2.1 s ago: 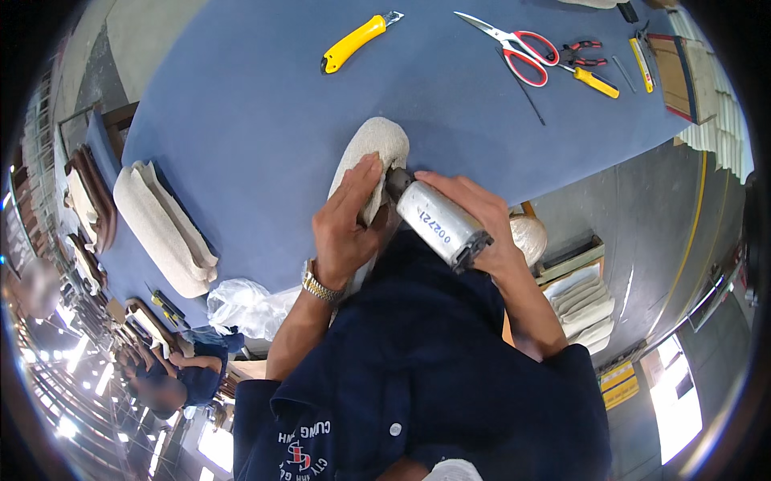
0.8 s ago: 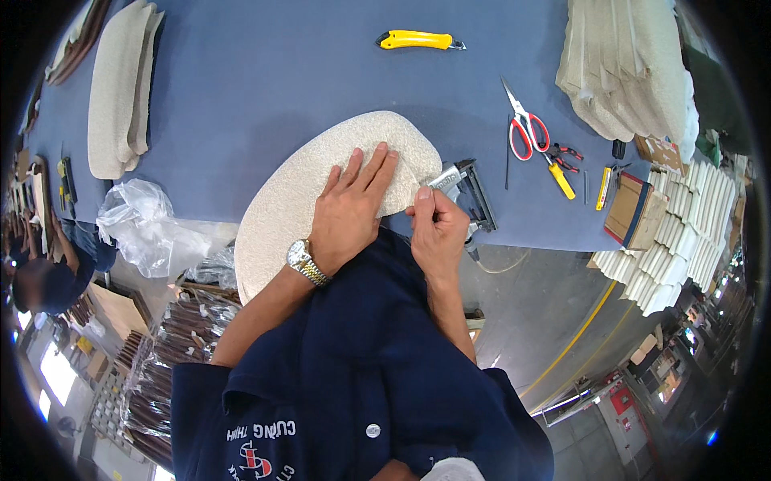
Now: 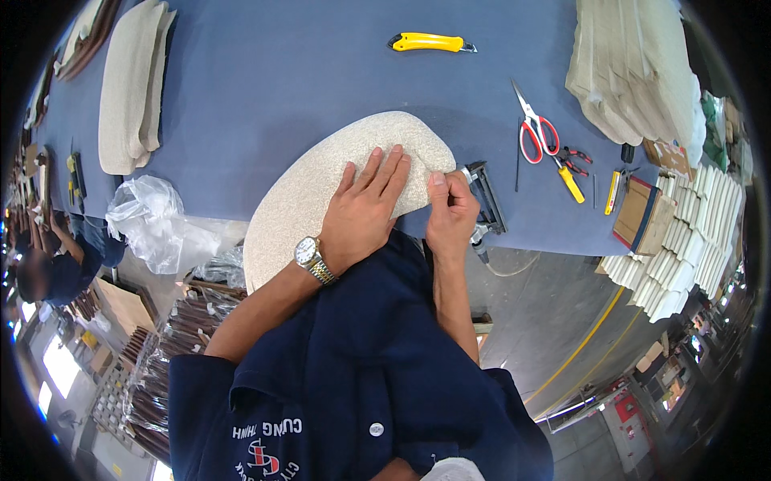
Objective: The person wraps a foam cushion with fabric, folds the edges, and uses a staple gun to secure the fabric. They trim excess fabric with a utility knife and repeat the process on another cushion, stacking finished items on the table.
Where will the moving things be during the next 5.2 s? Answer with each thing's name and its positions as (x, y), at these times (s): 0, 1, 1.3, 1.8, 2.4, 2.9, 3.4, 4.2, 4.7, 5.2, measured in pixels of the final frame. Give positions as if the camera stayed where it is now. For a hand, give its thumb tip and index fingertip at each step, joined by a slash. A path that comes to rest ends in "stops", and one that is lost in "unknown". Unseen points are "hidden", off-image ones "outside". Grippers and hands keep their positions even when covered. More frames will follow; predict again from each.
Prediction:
silver pneumatic staple gun: (481, 200) (481, 200) (481, 200) (481, 200) (481, 200) (481, 200) (481, 200) (481, 200) (461, 192) (477, 195)
beige fabric-covered cushion: (331, 192) (340, 181) (339, 179) (351, 173) (354, 173) (354, 170) (341, 157) (348, 166) (344, 177) (343, 178)
left hand: (390, 214)/(408, 158) (381, 208)/(411, 156) (381, 208)/(416, 162) (372, 203)/(419, 174) (393, 200)/(403, 133) (403, 162)/(399, 101) (364, 185)/(378, 128) (400, 166)/(391, 109) (408, 165)/(402, 106) (403, 167)/(406, 111)
right hand: (433, 173)/(434, 196) (434, 173)/(433, 184) (435, 173)/(432, 188) (428, 175)/(423, 188) (423, 170)/(419, 187) (416, 154)/(413, 172) (420, 150)/(413, 162) (420, 151)/(414, 162) (449, 209)/(475, 178) (456, 208)/(475, 170)

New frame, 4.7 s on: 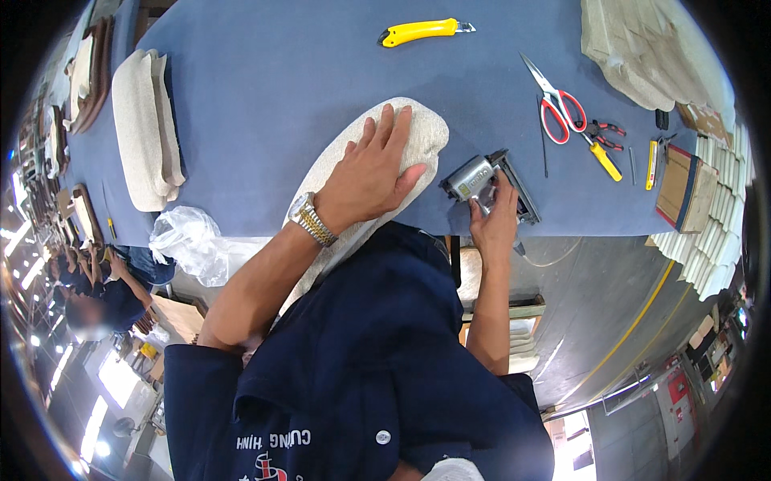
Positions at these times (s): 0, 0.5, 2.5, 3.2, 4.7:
silver pneumatic staple gun: (487, 184) (495, 192) (445, 226) (519, 182) (507, 188)
beige fabric-covered cushion: (355, 192) (355, 193) (358, 171) (358, 207) (361, 155)
left hand: (419, 169)/(403, 108) (415, 171)/(407, 112) (393, 192)/(408, 115) (417, 203)/(395, 148) (270, 200)/(255, 195)
right hand: (477, 202)/(500, 167) (476, 208)/(492, 164) (432, 237)/(443, 181) (510, 195)/(527, 163) outside

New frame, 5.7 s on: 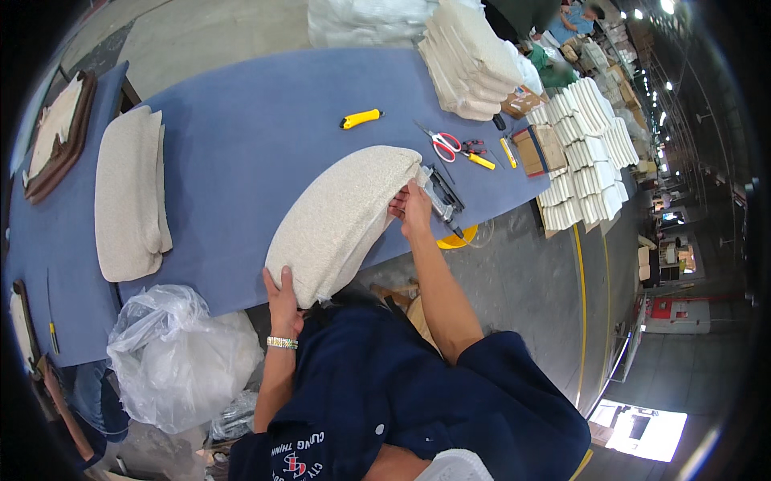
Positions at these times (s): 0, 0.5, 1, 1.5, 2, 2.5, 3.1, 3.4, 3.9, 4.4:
silver pneumatic staple gun: (441, 197) (441, 197) (441, 197) (441, 197) (441, 197) (427, 187) (440, 188) (434, 191) stops
beige fabric-covered cushion: (337, 222) (339, 217) (341, 220) (317, 212) (346, 203) (365, 206) (366, 206) (364, 203) (360, 204) (358, 207)
left hand: (285, 266)/(269, 268) (282, 280)/(291, 281) (306, 199)/(303, 196) (322, 158)/(333, 171) (377, 173)/(365, 154) (384, 184)/(368, 159) (393, 192)/(376, 164) (390, 194)/(377, 162) (392, 200)/(381, 163) (389, 203)/(379, 164)
right hand: (408, 178)/(400, 188) (383, 149)/(380, 168) (374, 156)/(368, 175) (360, 157)/(353, 167) (379, 171)/(368, 186) (420, 208)/(430, 187) (429, 205)/(428, 189) (427, 211)/(424, 195) (426, 212)/(427, 203) (423, 214)/(424, 206)

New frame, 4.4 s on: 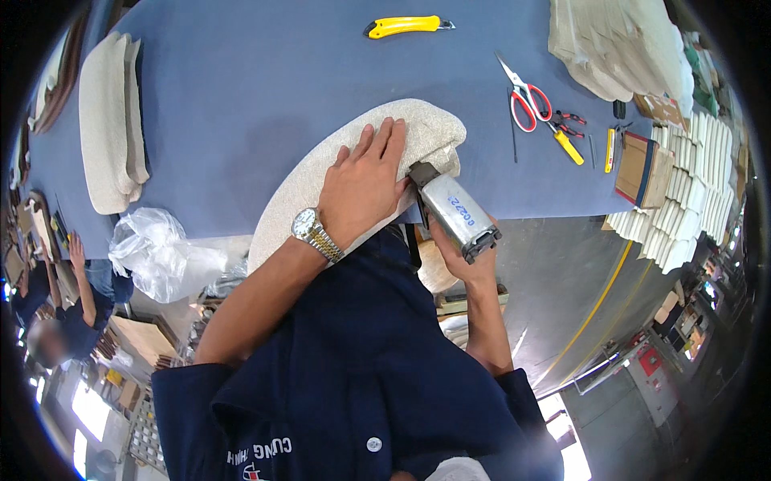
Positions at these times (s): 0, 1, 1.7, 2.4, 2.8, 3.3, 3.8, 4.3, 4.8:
silver pneumatic staple gun: (453, 212) (439, 227) (470, 223) (469, 223) (466, 207) (457, 223) (457, 225) (449, 232) (443, 234)
beige fabric-covered cushion: (343, 180) (343, 180) (339, 190) (377, 188) (374, 185) (377, 171) stops
left hand: (394, 181)/(400, 121) (380, 184)/(386, 117) (420, 165)/(422, 116) (427, 183)/(437, 117) (403, 165)/(404, 122) (395, 196)/(386, 133) (392, 195)/(389, 134) (389, 201)/(394, 138) (383, 201)/(394, 139)
right hand: (429, 225)/(439, 210) (416, 242)/(429, 217) (442, 229)/(453, 213) (444, 232)/(454, 214) (438, 219)/(452, 200) (433, 236)/(448, 215) (432, 240)/(445, 217) (425, 247)/(438, 223) (419, 249)/(432, 225)

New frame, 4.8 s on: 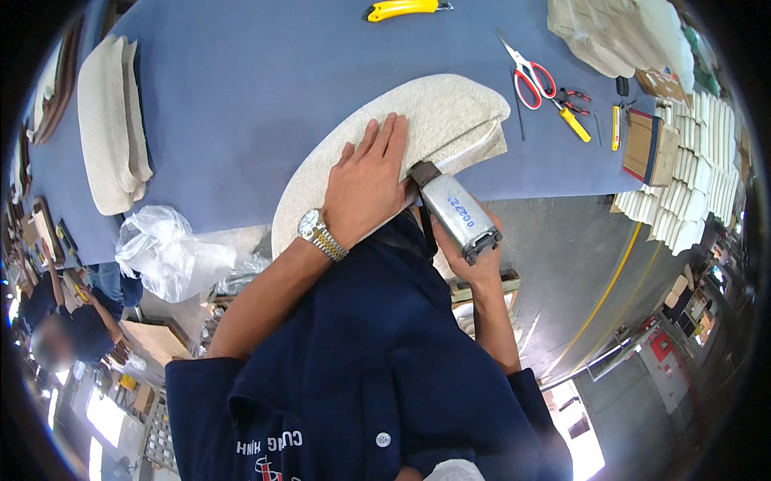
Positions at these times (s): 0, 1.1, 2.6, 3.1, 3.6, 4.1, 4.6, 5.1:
silver pneumatic staple gun: (455, 212) (453, 205) (434, 231) (431, 236) (419, 244) (416, 227) (432, 220) (406, 231)
beige fabric-covered cushion: (379, 150) (382, 164) (374, 157) (374, 161) (376, 159) (383, 166) (374, 171) (371, 172)
left hand: (392, 182)/(400, 118) (392, 192)/(383, 131) (374, 204)/(374, 135) (368, 205)/(375, 137) (371, 200)/(374, 136) (378, 211)/(388, 137) (347, 171)/(353, 133) (354, 212)/(352, 147)
right hand: (431, 228)/(443, 203) (428, 222)/(436, 200) (409, 241)/(419, 218) (412, 245)/(416, 220) (404, 256)/(411, 226) (400, 246)/(416, 214) (402, 234)/(414, 216) (386, 247)/(400, 219)

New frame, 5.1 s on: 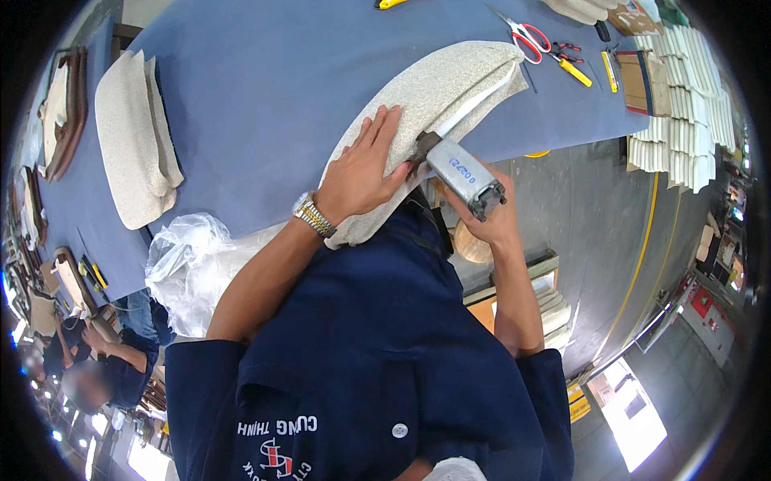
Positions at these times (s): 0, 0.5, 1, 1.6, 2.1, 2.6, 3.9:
silver pneumatic staple gun: (460, 176) (466, 188) (457, 194) (453, 202) (438, 195) (437, 205) (414, 217)
left hand: (406, 168)/(393, 107) (409, 177)/(397, 113) (403, 178)/(395, 115) (401, 184)/(397, 115) (387, 195)/(368, 125) (384, 196)/(370, 129) (380, 205)/(368, 130)
right hand: (444, 195)/(452, 166) (447, 204)/(452, 177) (441, 210)/(448, 186) (437, 218)/(444, 191) (426, 211)/(433, 186) (423, 218)/(429, 189) (405, 231)/(411, 203)

